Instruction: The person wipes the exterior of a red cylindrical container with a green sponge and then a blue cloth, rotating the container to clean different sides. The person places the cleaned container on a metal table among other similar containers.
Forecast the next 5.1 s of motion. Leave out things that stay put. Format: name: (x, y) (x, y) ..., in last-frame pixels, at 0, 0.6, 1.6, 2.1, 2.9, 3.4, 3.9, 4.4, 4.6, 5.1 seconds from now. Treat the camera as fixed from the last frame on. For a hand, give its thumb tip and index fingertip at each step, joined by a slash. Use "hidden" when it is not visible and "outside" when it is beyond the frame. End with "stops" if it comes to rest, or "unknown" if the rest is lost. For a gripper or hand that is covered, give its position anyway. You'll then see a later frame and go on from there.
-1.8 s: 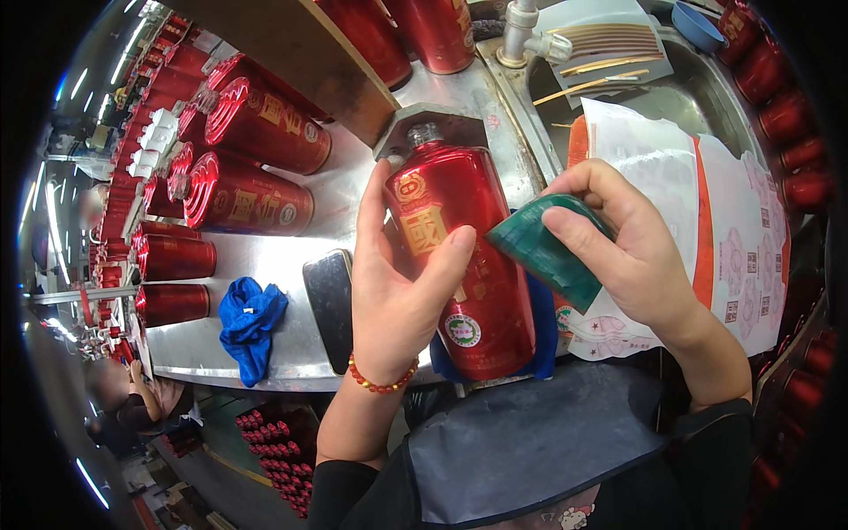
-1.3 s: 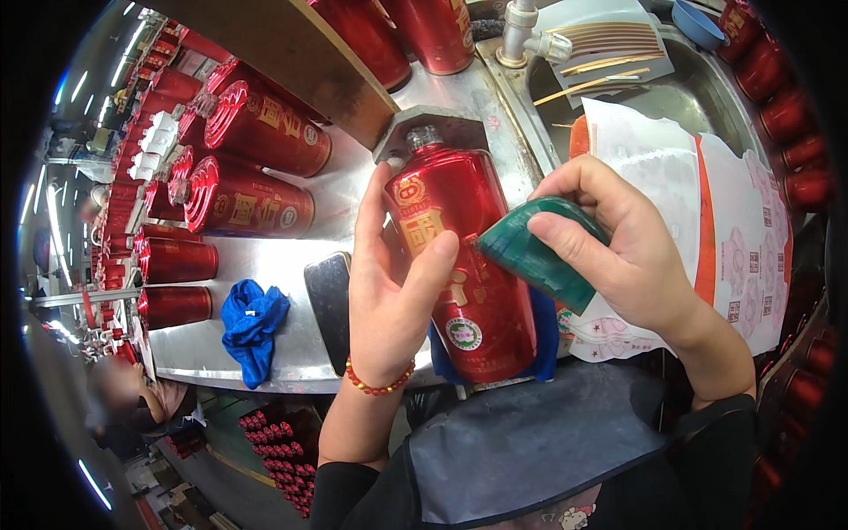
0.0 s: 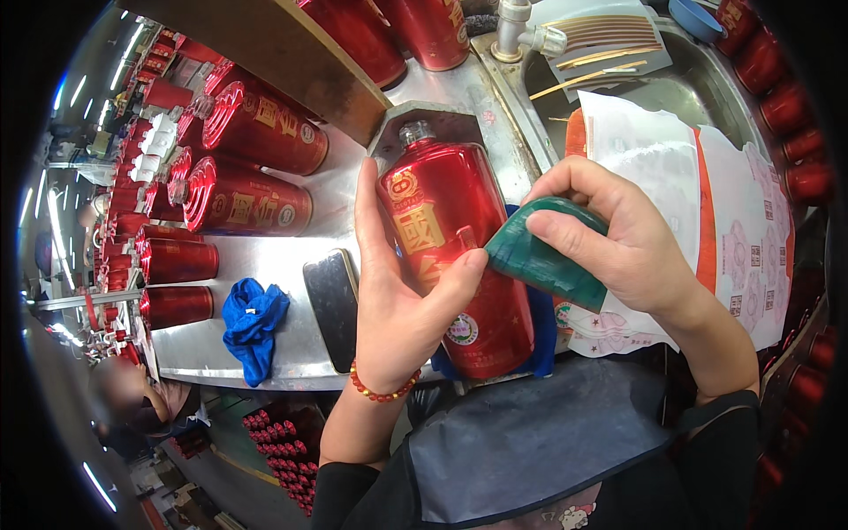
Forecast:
green plastic scraper: (549, 252) (547, 244) (549, 242) (550, 242) (553, 242) (555, 242) (557, 243) (559, 244) (560, 240) (532, 222)
left hand: (478, 251)/(374, 165) (468, 230)/(376, 159) (485, 247)/(378, 161) (465, 217)/(383, 152) (484, 246)/(373, 159) (460, 224)/(376, 158) (486, 247)/(373, 159) (484, 247)/(373, 160) (485, 249)/(371, 158) (438, 288)/(347, 203)

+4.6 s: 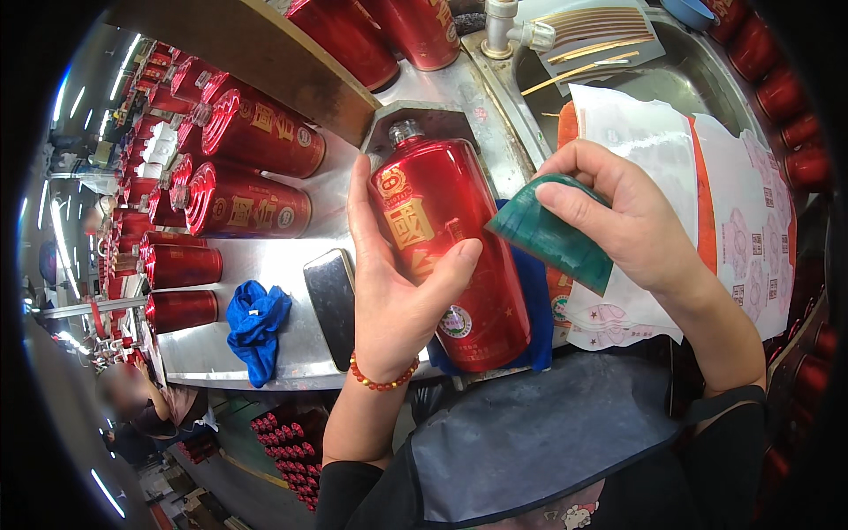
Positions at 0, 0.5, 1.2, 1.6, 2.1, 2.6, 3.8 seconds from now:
red bottle with gold characters: (449, 248) (448, 248) (440, 239) (435, 239) (444, 244) stops
green plastic scraper: (553, 232) (521, 214) (565, 267) (577, 256) (559, 231) (518, 255) (504, 282)
left hand: (477, 242)/(365, 158) (432, 282)/(343, 203) (477, 333)/(471, 278) (490, 354)/(492, 286) (504, 392)/(521, 363) (501, 368)/(389, 265) (527, 332)/(396, 238)
right hand: (541, 192)/(535, 189) (511, 237)/(502, 199) (569, 277)/(564, 250) (576, 265)/(573, 236) (547, 251)/(546, 219) (539, 236)/(519, 206) (548, 298)/(495, 282)

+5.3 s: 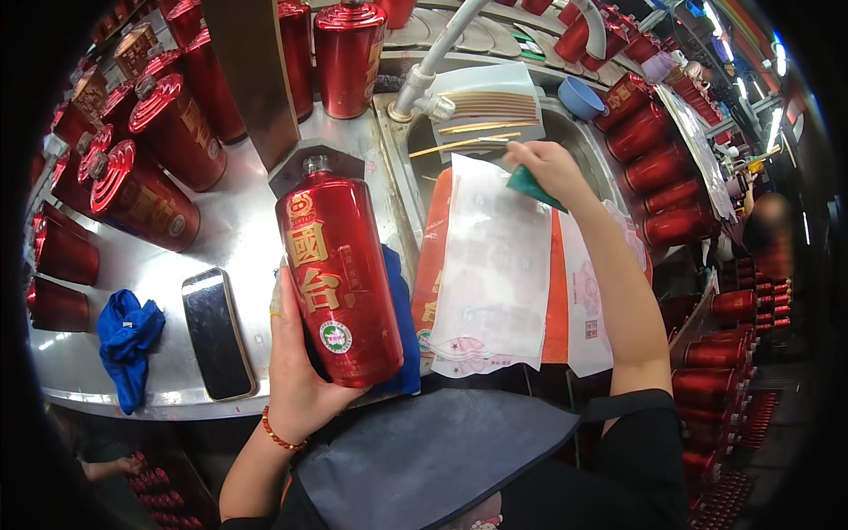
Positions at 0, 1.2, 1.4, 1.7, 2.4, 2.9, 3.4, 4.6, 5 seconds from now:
green plastic scraper: (533, 187) (517, 151) (560, 194) (549, 334) (546, 388) (463, 400) (469, 396) (484, 390) (476, 388)
thin gold strip: (477, 140) (467, 143) (484, 159) (451, 290) (477, 378) (384, 370) (391, 358) (405, 361) (401, 362)
left hand: (382, 368)/(285, 267) (390, 379)/(288, 270) (396, 402)/(290, 292) (449, 391)/(440, 318) (439, 403)/(436, 395) (346, 392)/(335, 389) (371, 389)/(311, 301) (367, 372)/(314, 302) (362, 372)/(314, 302)
right hand: (509, 147)/(511, 163) (477, 136)/(479, 131) (510, 165)/(508, 164) (497, 325)/(483, 315) (497, 389)/(492, 375) (407, 372)/(418, 364) (415, 361)/(430, 356) (438, 360)/(445, 354) (428, 354)/(437, 352)

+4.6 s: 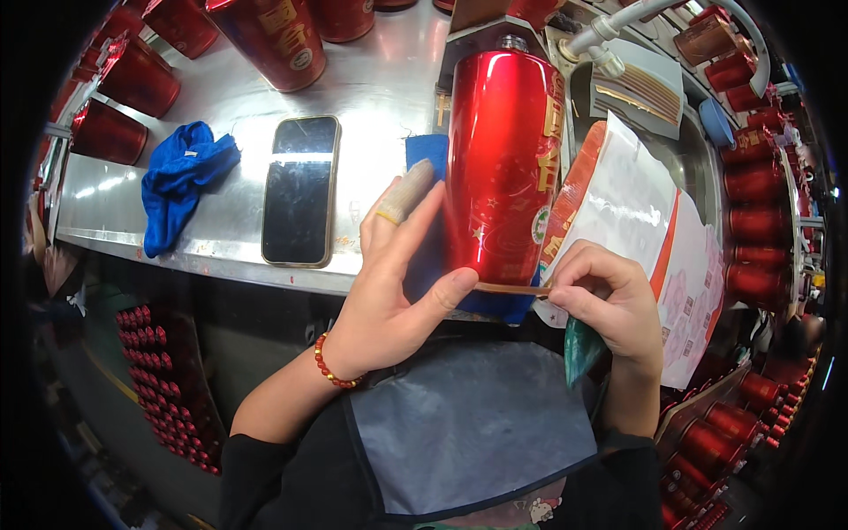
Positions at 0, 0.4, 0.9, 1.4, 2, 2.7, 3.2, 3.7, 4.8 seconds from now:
green plastic scraper: (583, 347) (574, 342) (570, 338) (572, 332) (576, 328) (572, 336) (563, 333) stops
thin gold strip: (509, 288) (505, 287) (503, 287) (504, 284) (506, 281) (491, 287) (488, 287) hidden (512, 287)
right hand: (550, 297)/(558, 295) (541, 288)/(549, 290) (537, 285)/(543, 287) (538, 278)/(545, 280) (545, 281)/(554, 280) (538, 281)/(548, 286) (528, 280)/(541, 285) stops

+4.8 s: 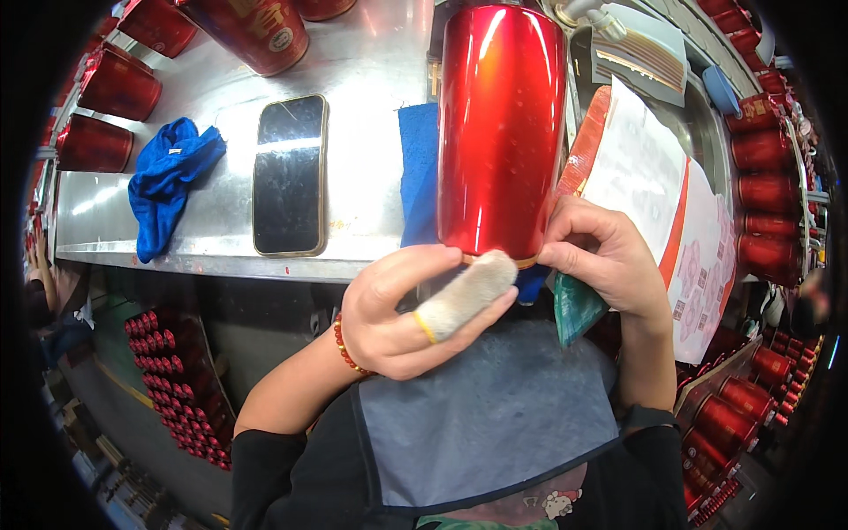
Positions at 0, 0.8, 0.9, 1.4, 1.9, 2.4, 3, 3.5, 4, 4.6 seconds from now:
red bottle with gold characters: (501, 132) (497, 132) (501, 133) (495, 131) (485, 132) (483, 130) (482, 132) (480, 129) (500, 132) (508, 133)
green plastic scraper: (576, 306) (577, 315) (576, 315) (573, 309) (564, 311) (562, 311) (561, 312) (557, 310) (561, 323) (572, 317)
thin gold strip: (522, 262) (490, 260) (489, 260) (501, 262) (498, 264) (498, 264) (485, 266) (469, 260) (484, 261) (505, 262)
left hand: (476, 309)/(501, 301) (489, 256)/(454, 138) (485, 260)/(450, 139) (481, 269)/(444, 150) (489, 263)/(441, 157) (492, 262)/(442, 157) (434, 302)/(456, 283) (477, 320)/(505, 303) (473, 257)/(446, 136) (485, 255)/(436, 138)
right hand: (535, 252)/(547, 257) (535, 256)/(545, 260) (534, 255)/(544, 259) (530, 249)/(532, 198) (520, 254)/(525, 198) (519, 255)/(524, 199) (517, 259)/(523, 198) (515, 259)/(523, 194) (517, 265)/(536, 175) (527, 256)/(542, 168)

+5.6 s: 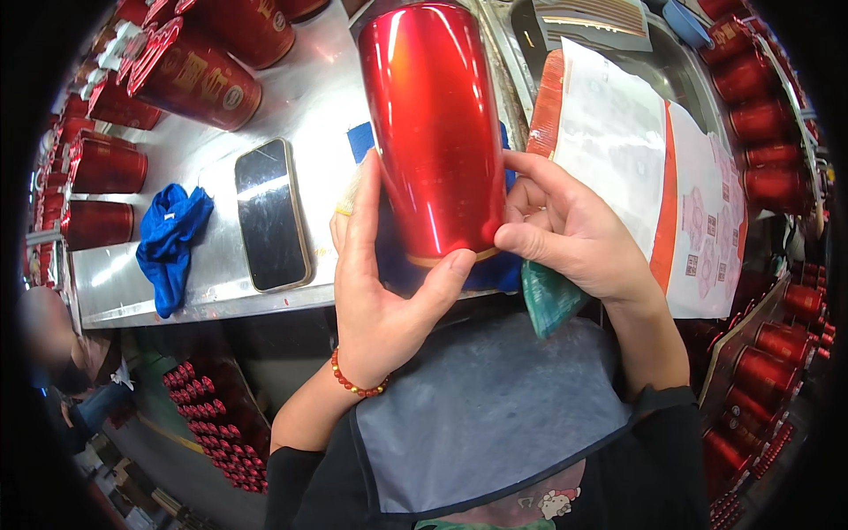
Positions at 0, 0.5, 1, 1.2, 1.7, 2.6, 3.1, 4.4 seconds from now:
red bottle with gold characters: (436, 130) (428, 130) (427, 133) (437, 130) (438, 132) (472, 108) (478, 102) (472, 106)
green plastic scraper: (550, 297) (549, 303) (568, 231) (557, 171) (555, 128) (581, 89) stops
thin gold strip: (480, 254) (470, 256) (452, 261) (466, 257) (487, 249) hidden hidden hidden
left hand: (463, 259)/(373, 158) (457, 256)/(367, 157) (411, 288)/(380, 227) (418, 301)/(425, 274) (445, 293)/(467, 280) (506, 270)/(504, 250) (523, 268)/(516, 248) (515, 281)/(506, 268)
right hand: (491, 234)/(487, 162) (489, 250)/(480, 165) (505, 161)/(482, 129) (487, 120)/(463, 102) (470, 81)/(459, 91) (530, 44)/(498, 45) (520, 42)/(486, 44) (529, 41)/(491, 41)

